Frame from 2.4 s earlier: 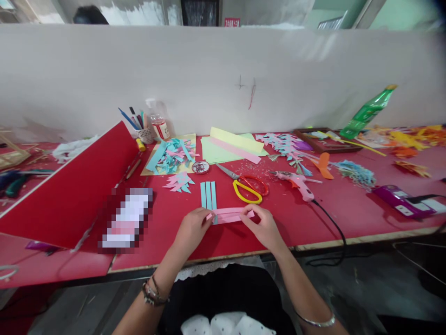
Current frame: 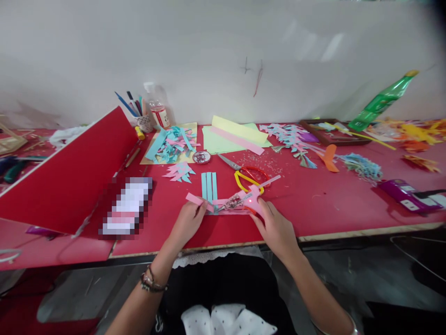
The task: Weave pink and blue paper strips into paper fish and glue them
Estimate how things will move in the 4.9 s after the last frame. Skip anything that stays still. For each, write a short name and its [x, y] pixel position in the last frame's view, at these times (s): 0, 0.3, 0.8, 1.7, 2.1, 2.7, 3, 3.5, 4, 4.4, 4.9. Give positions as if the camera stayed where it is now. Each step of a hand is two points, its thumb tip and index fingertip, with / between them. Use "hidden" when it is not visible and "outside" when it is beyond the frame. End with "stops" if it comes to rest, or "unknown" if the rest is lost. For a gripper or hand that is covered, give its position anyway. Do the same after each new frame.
pink hot glue gun: [249, 198] [253, 199] [257, 200] [263, 200] [266, 199] [281, 200] [288, 202] [268, 201] [275, 200] [287, 201] [314, 188]
right hand: [255, 214]/[256, 201] [258, 213]/[259, 201] [264, 213]/[263, 201] [272, 214]/[271, 201] [274, 214]/[274, 201] [290, 216]/[290, 203] [297, 218]/[297, 203] [268, 218]/[275, 203] [280, 216]/[282, 201] [295, 217]/[296, 202] [308, 206]/[319, 190]

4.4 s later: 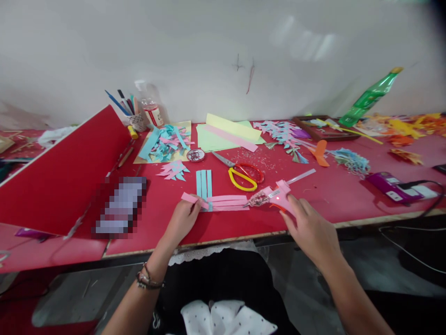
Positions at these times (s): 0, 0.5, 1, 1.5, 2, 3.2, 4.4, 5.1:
pink hot glue gun: [278, 195] [304, 182] [287, 174] stops
left hand: [200, 201]/[207, 207] [200, 200]/[206, 206] [204, 207]/[207, 209] [204, 211]/[208, 210] [204, 210]/[208, 210] [203, 211]/[208, 210] [212, 200]/[207, 201] [209, 205]/[208, 203]
right hand: [286, 211]/[287, 196] [298, 199]/[309, 184] [262, 182]/[262, 172] [223, 218]/[216, 209] [221, 225]/[220, 212] [236, 199]/[228, 188] [244, 191]/[239, 184] [234, 203]/[226, 203]

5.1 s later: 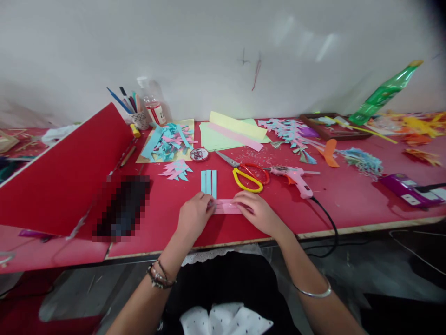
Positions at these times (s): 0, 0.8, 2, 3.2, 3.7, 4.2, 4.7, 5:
right hand: [239, 205]/[231, 205] [240, 201]/[241, 202] [237, 209]/[231, 206] [247, 199]/[244, 199] [247, 200]/[246, 202] [242, 204]/[235, 205] [233, 211]/[226, 207] [235, 209]/[227, 207]

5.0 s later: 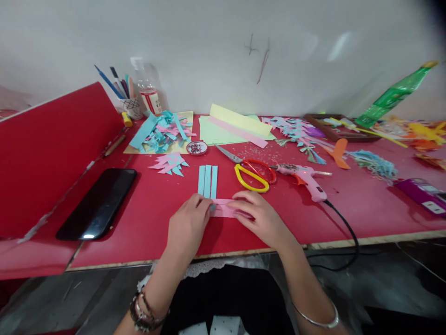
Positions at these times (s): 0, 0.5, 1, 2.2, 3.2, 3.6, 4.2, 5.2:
right hand: [237, 211]/[227, 208] [238, 211]/[227, 206] [236, 215]/[224, 209] [236, 215]/[226, 212] [241, 210]/[238, 214] [251, 203]/[246, 202] [253, 200]/[251, 202] [244, 206]/[243, 196]

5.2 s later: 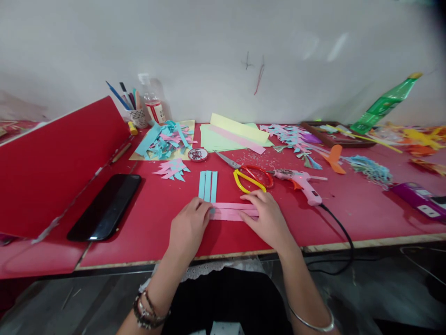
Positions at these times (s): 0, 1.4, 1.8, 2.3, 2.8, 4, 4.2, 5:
pink hot glue gun: [302, 181] [302, 181] [300, 181] [306, 173] [252, 190] [261, 192] [265, 193] [279, 194]
left hand: [208, 211]/[211, 210] [209, 201]/[206, 210] [205, 201]/[202, 213] [199, 199]/[203, 200] [199, 194]/[204, 202] stops
right hand: [242, 210]/[242, 200] [237, 235]/[228, 216] [301, 196]/[307, 187] [308, 190]/[312, 181] [252, 208]/[258, 190] [268, 209]/[269, 196] [272, 209]/[273, 196] [288, 211]/[287, 196]

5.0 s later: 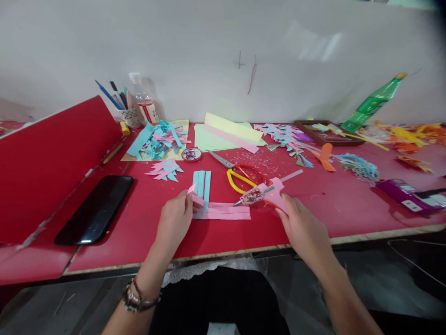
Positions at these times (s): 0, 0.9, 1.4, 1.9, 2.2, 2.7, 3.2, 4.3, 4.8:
pink hot glue gun: [270, 193] [295, 192] [287, 180] [295, 183] stops
left hand: [191, 195]/[197, 204] [191, 195]/[196, 202] [193, 196]/[197, 207] [200, 209]/[201, 202] stops
right hand: [279, 209]/[279, 195] [299, 208]/[302, 195] [281, 185]/[283, 174] [252, 193]/[235, 180] [227, 218]/[219, 204] [210, 228]/[211, 206] [227, 222]/[229, 207] [228, 211]/[224, 207] [231, 212]/[226, 210]

